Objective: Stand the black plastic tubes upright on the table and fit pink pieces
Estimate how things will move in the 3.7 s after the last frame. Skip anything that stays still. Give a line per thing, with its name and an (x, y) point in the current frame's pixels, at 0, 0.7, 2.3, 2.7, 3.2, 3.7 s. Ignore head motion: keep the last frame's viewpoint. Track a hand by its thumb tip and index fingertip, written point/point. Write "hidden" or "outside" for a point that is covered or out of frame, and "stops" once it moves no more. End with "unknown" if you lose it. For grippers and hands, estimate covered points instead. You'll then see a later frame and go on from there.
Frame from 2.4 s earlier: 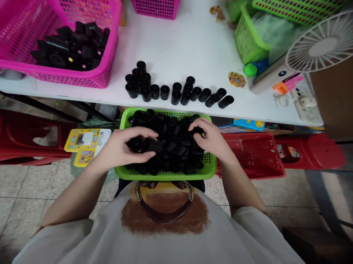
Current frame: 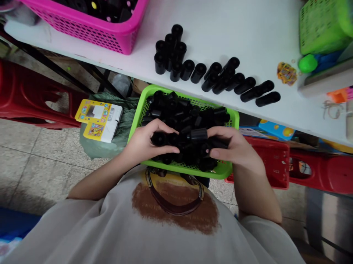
black plastic tube: (159, 139) (173, 149) (148, 68) (165, 35) (168, 32) (168, 32)
black plastic tube: (205, 149) (195, 156) hidden (208, 143) (214, 143) (212, 144)
left hand: (180, 151)/(169, 135) (181, 161)/(190, 146) (165, 82)/(154, 56) (175, 69)/(161, 38) (167, 131)/(173, 123) (176, 135)/(176, 135)
right hand: (208, 153)/(201, 142) (187, 166)/(185, 158) unknown

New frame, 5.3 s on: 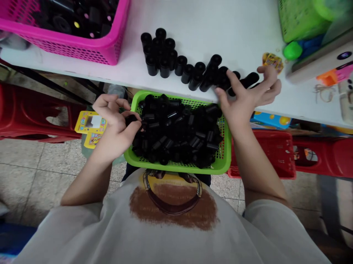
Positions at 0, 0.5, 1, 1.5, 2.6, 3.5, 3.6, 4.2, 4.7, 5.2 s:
black plastic tube: (231, 89) (219, 83) stops
black plastic tube: (131, 121) (137, 119) (150, 133) (142, 99) (134, 66) stops
black plastic tube: hidden hidden hidden hidden hidden (146, 139) (150, 141) (158, 143) (142, 97) (133, 36)
left hand: (144, 118)/(120, 106) (156, 124)/(122, 104) (173, 145)/(166, 127) (156, 106)/(143, 88) (154, 158)/(155, 154) (150, 145)/(149, 132) (153, 147)/(155, 135) (159, 150)/(164, 138) (146, 108)/(138, 92) (163, 112)/(157, 92)
right hand: (214, 91)/(220, 76) (168, 146)/(173, 146) (175, 138)/(174, 122) (174, 153)/(156, 147) (192, 149)/(188, 140) (170, 143)/(164, 131) (171, 144)/(164, 133) (173, 148)/(163, 134) (190, 130)/(189, 111) (185, 146)/(190, 126)

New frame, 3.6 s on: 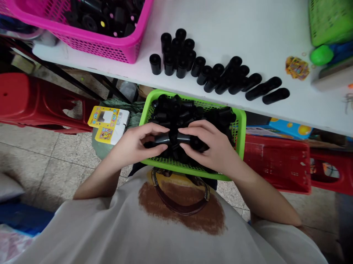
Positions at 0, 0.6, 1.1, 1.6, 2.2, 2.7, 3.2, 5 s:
bunch of black plastic tubes: (213, 72) (213, 72) (213, 72) (213, 72) (213, 72) (213, 72) (213, 72) (215, 36)
black plastic tube: (162, 139) (170, 142) (156, 95) (152, 35) stops
left hand: (165, 146)/(168, 134) (171, 149)/(176, 138) (161, 106)/(155, 90) (176, 112)/(172, 91) (186, 147)/(175, 130) (190, 148)/(184, 132) (178, 127)/(184, 99) unknown
right hand: (184, 144)/(177, 133) (186, 148)/(178, 134) (205, 132)/(204, 112) (196, 147)/(203, 127) (193, 152)/(193, 137) (192, 151)/(189, 136) (222, 130)/(228, 116) (206, 68)/(233, 19)

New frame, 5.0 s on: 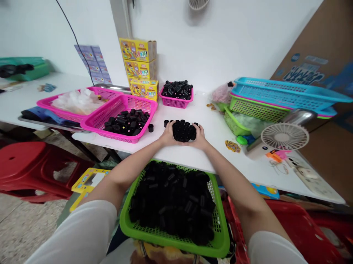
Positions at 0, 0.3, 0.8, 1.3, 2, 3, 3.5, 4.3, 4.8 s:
black plastic tube: (151, 128) (151, 128) (157, 124) hidden hidden hidden hidden hidden hidden
black plastic tube: hidden hidden hidden hidden hidden hidden (182, 201) (201, 152) (198, 153)
black plastic tube: hidden hidden hidden hidden hidden hidden (167, 189) (164, 194) (173, 194)
right hand: (182, 146)/(192, 125) (189, 136)/(205, 119) (191, 134)/(202, 120) (184, 143)/(194, 122) (189, 145)/(182, 136) (183, 191)/(177, 178) (177, 206)/(179, 194) (199, 156)/(203, 148) (172, 203)/(171, 191)

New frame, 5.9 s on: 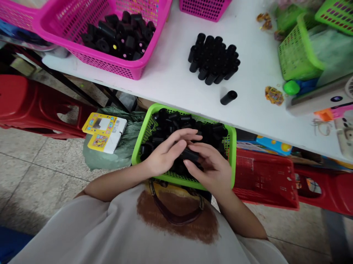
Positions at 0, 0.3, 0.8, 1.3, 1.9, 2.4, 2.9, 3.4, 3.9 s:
black plastic tube: (190, 155) (189, 151) (239, 102) stops
black plastic tube: hidden hidden hidden hidden hidden (194, 135) (202, 137) (207, 134) (215, 146)
black plastic tube: hidden hidden hidden hidden (159, 153) (165, 152) (171, 158) (172, 161) (174, 164)
left hand: (183, 142)/(197, 131) (182, 155)/(185, 128) (166, 122)/(165, 115) (169, 132)/(167, 119) (176, 141)/(181, 127) (170, 121)/(181, 121) (174, 125)/(184, 121) (174, 120)/(184, 122) (181, 143)/(188, 129)
right hand: (186, 162)/(189, 151) (190, 152)/(184, 142) (231, 108)/(265, 87) (181, 137)/(174, 130) (194, 142)/(193, 126) (199, 151)/(200, 152) (195, 148)/(195, 147) (201, 148)/(194, 144) (224, 150)/(218, 144)

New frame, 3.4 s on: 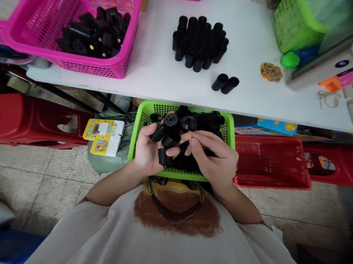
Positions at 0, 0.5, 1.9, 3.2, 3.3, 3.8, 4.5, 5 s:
black plastic tube: (188, 124) (190, 135) (193, 136) (244, 102) (253, 93) (244, 89) stops
black plastic tube: (164, 157) (162, 160) (176, 152) (140, 137) (137, 136) (143, 135) (147, 135) (156, 156)
black plastic tube: hidden hidden hidden hidden hidden hidden (163, 143) (171, 148)
left hand: (159, 115)/(173, 115) (165, 137)/(175, 122) (188, 151)/(186, 150) unknown
right hand: (191, 139)/(182, 137) (213, 138)/(206, 133) (197, 135)/(198, 131) (227, 105)/(233, 94) (239, 92)/(248, 81) (181, 134)/(181, 127) (171, 154)/(176, 133) (172, 160)/(165, 140)

